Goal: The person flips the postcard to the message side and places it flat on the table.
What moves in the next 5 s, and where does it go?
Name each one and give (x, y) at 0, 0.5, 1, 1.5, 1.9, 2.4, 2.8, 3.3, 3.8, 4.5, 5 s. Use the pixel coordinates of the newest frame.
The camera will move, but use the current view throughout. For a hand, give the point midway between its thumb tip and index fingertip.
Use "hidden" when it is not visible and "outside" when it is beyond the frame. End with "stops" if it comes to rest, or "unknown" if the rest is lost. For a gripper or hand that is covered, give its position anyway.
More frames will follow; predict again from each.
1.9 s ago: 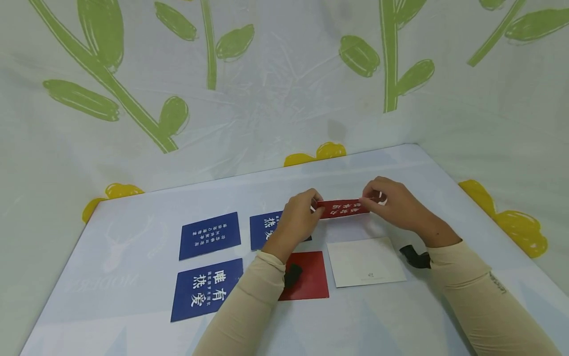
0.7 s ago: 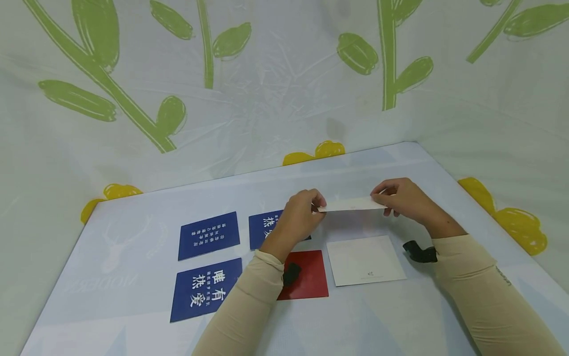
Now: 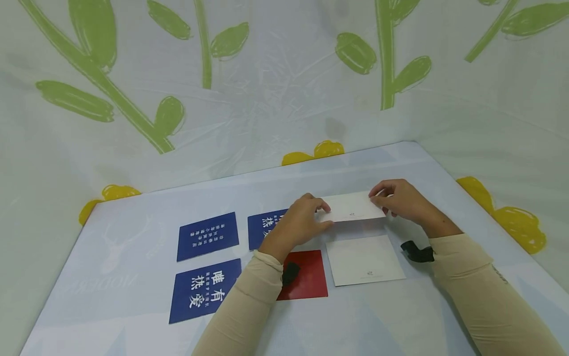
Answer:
red postcard with large white text and white back: (351, 207) (351, 209) (350, 212) (351, 214) (350, 215) (350, 215) (350, 216) (349, 216) (349, 216) stops
left hand: (330, 220) (329, 222) (330, 225) (330, 228) (330, 229) (330, 230) (329, 232) (329, 232) (330, 232) (332, 225) (304, 221)
right hand: (371, 200) (368, 203) (367, 206) (367, 209) (365, 211) (365, 211) (365, 211) (362, 212) stops

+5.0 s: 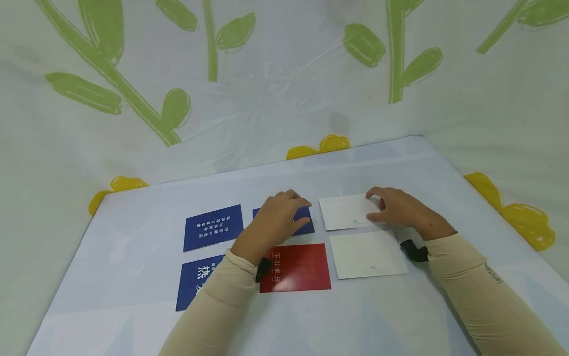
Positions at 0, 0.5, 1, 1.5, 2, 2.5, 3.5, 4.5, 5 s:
left hand: (308, 215) (286, 229) stops
right hand: (366, 209) (366, 209) (367, 209) (366, 210) (363, 203) (340, 204) (306, 216) (306, 227) (306, 226)

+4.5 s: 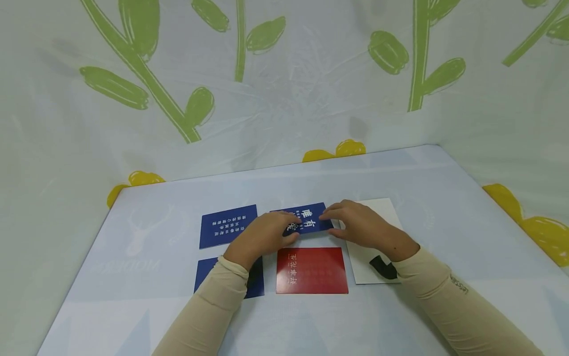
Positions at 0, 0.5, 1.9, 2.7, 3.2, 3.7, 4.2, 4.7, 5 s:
left hand: (299, 231) (299, 230) (274, 223) (274, 217) (274, 214) (273, 211) stops
right hand: (323, 230) (323, 229) (326, 223) (327, 216) (327, 212) (327, 210) stops

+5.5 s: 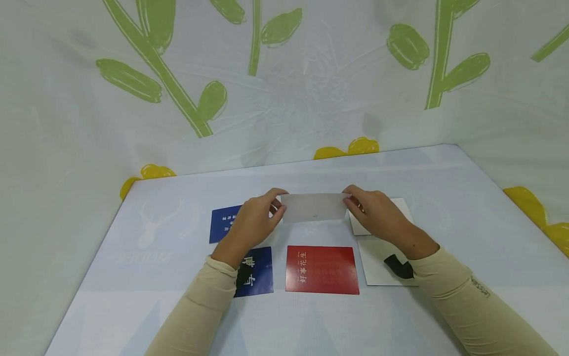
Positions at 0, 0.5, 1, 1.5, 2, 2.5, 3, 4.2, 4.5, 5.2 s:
blue postcard with large white characters and white back: (313, 207) (315, 209) (315, 211) (314, 211) (315, 214) (314, 216) stops
left hand: (285, 202) (287, 203) (286, 200) (287, 203) (290, 208) (290, 211) (289, 212) (291, 224) stops
right hand: (343, 203) (341, 199) (341, 203) (340, 205) (339, 206) (338, 209) (335, 214) (335, 223) stops

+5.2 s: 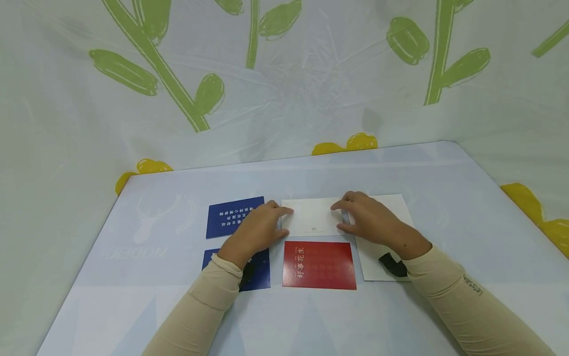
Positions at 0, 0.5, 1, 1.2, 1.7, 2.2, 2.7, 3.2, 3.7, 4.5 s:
left hand: (289, 224) (289, 225) (289, 224) (289, 224) (289, 224) (289, 225) (288, 225) (288, 225) (291, 221) (303, 265)
right hand: (334, 222) (325, 234) (317, 253) (313, 262) (311, 277) (311, 278) (312, 278) (315, 279) stops

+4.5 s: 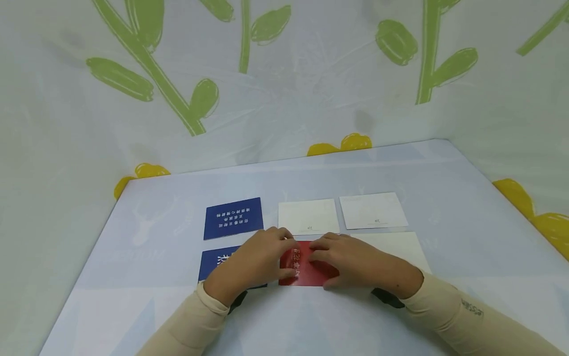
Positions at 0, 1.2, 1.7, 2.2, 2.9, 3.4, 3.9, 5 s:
red postcard with one line of text and white back: (314, 264) (314, 264) (314, 264) (313, 265) (313, 262) (313, 257) (313, 254) (313, 242)
left hand: (298, 263) (299, 271) (299, 270) (299, 270) (301, 272) (301, 268) (297, 265) (296, 246)
right hand: (313, 276) (319, 276) (319, 277) (319, 277) (322, 274) (326, 270) (328, 265) (331, 244)

